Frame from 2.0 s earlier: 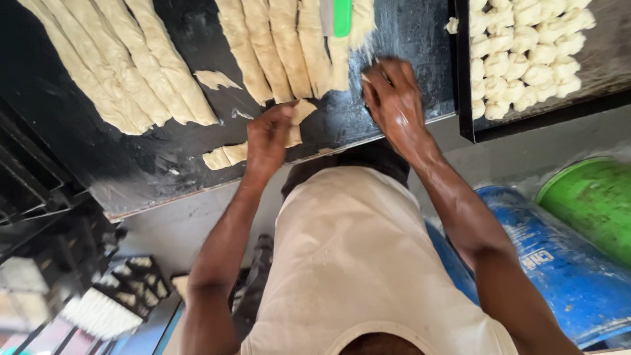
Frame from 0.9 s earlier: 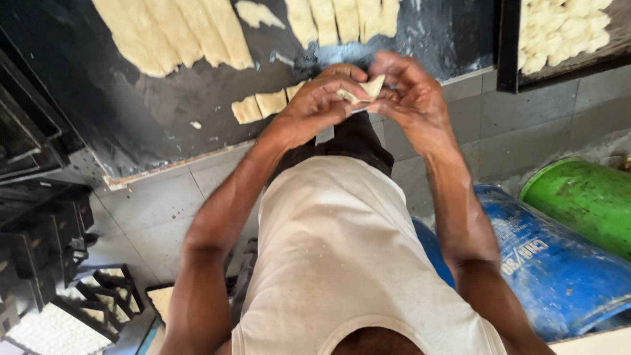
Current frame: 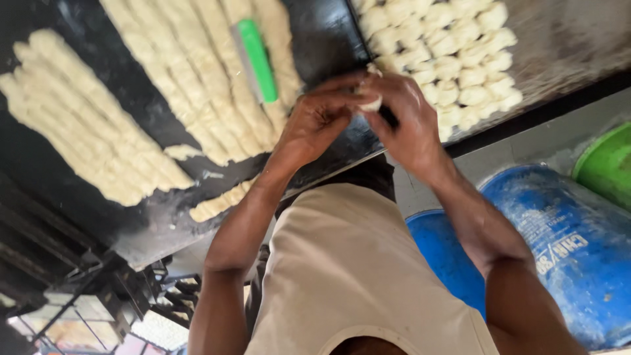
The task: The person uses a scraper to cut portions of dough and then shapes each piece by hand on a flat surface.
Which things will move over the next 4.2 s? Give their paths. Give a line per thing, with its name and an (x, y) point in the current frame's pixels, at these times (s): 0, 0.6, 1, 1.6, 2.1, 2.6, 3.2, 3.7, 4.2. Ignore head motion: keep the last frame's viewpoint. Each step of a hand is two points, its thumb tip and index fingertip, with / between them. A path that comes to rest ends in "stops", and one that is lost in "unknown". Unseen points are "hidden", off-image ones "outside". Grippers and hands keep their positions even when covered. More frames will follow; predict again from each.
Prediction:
small cut dough piece: hidden hidden hidden (204, 207) (236, 222) (261, 207) (351, 127) hidden hidden
small cut dough piece: hidden hidden hidden hidden (208, 210) (208, 210) (208, 210) (208, 210) (194, 201)
left hand: (348, 113)/(371, 98) (215, 131)/(210, 117) (248, 171)/(239, 159) (207, 212)/(206, 201) (241, 223)/(245, 199) (263, 206)/(263, 191) (347, 125)/(362, 109) (270, 117)/(278, 102) (194, 212)/(191, 205)

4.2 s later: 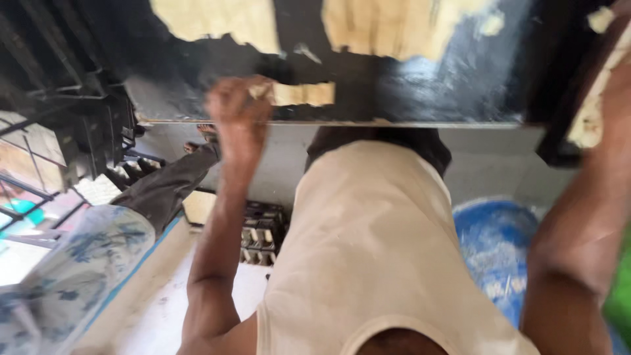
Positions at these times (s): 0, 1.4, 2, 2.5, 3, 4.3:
small cut dough piece: (261, 92) (361, 131) (445, 111) hidden hidden hidden
small cut dough piece: (291, 95) (291, 95) (291, 95) (291, 95) (268, 105) (377, 151)
left hand: (266, 103)/(272, 93) (349, 135)/(371, 123) (444, 123)/(466, 104) (524, 32)/(560, 8) (270, 122)/(262, 93) (371, 159)/(390, 145)
right hand: (564, 42)/(563, 28) (356, 158)/(352, 150) (446, 146)/(457, 131) unknown

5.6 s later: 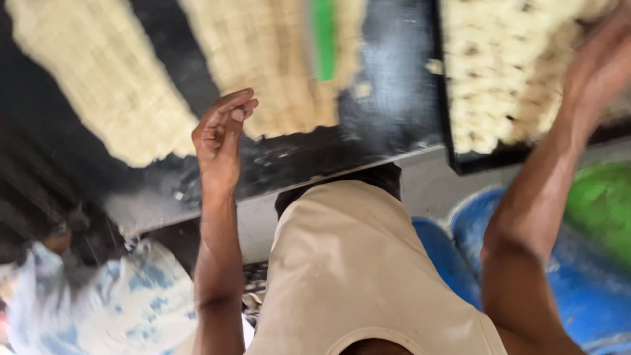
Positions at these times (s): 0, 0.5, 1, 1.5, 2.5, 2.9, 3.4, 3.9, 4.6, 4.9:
green-handled dough scraper: (321, 41) (321, 41) (321, 41) (321, 41) hidden hidden hidden (198, 183) (292, 166) (347, 165)
long dough strip: (153, 69) (153, 69) (190, 131) (321, 189) (335, 172) (338, 174) (312, 179) (312, 179) (312, 179) hidden
small cut dough piece: hidden hidden hidden hidden hidden hidden hidden hidden (214, 211) (246, 200)
left hand: (243, 111)/(248, 95) (172, 189)/(172, 178) (186, 197)/(134, 163) (271, 207)/(258, 184) (271, 200)/(267, 188) (249, 206)/(246, 189) (229, 224)/(214, 205) (227, 225)/(208, 206) (220, 221)/(213, 201) (254, 208)/(248, 189)

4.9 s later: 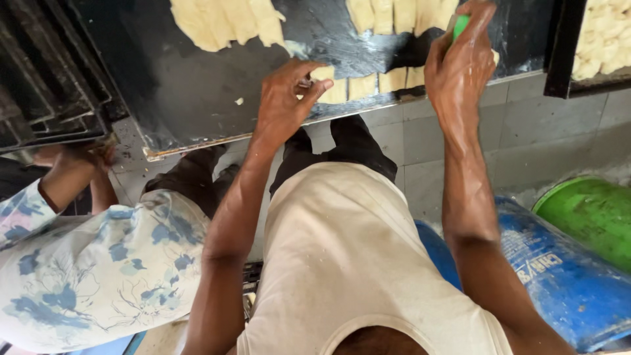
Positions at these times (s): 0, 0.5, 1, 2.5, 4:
green-handled dough scraper: (460, 27) (534, 4) outside stops
small cut dough piece: (321, 74) (371, 44) (362, 27) (342, 26) hidden
left hand: (332, 83)/(325, 62) (375, 49)/(374, 26) (368, 35)/(361, 14) (346, 28)/(362, 7) (449, 64)/(468, 36)
right hand: (443, 33)/(455, 9) (508, 19)/outside outside (352, 33)/(354, 10) (534, 40)/(551, 34)

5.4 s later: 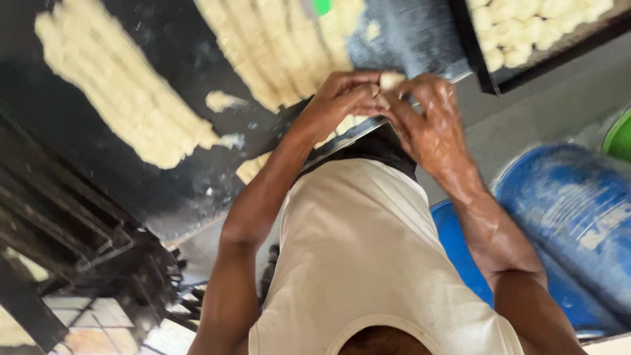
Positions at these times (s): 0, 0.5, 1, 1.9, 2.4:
small cut dough piece: hidden (335, 115) (335, 115) (209, 119) (242, 121)
left hand: (377, 87)/(388, 72) (418, 5)/outside (314, 135)/(318, 117) (181, 154)/(177, 133) (213, 168)/(182, 126)

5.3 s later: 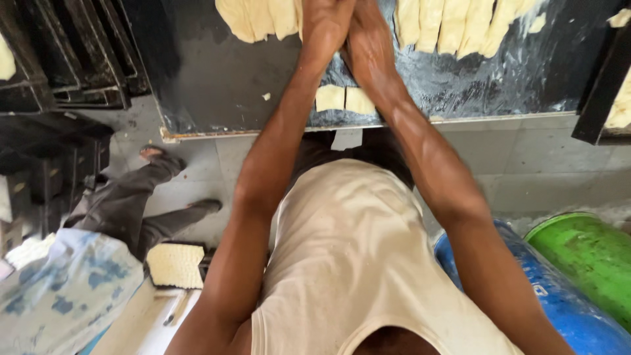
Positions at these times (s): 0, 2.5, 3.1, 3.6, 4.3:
small cut dough piece: (330, 98) (294, 91) (297, 67) (346, 83) (373, 95)
left hand: outside (364, 101)/(370, 75) (288, 71)/(291, 54) (341, 92)/(360, 69) (392, 94)/(401, 78)

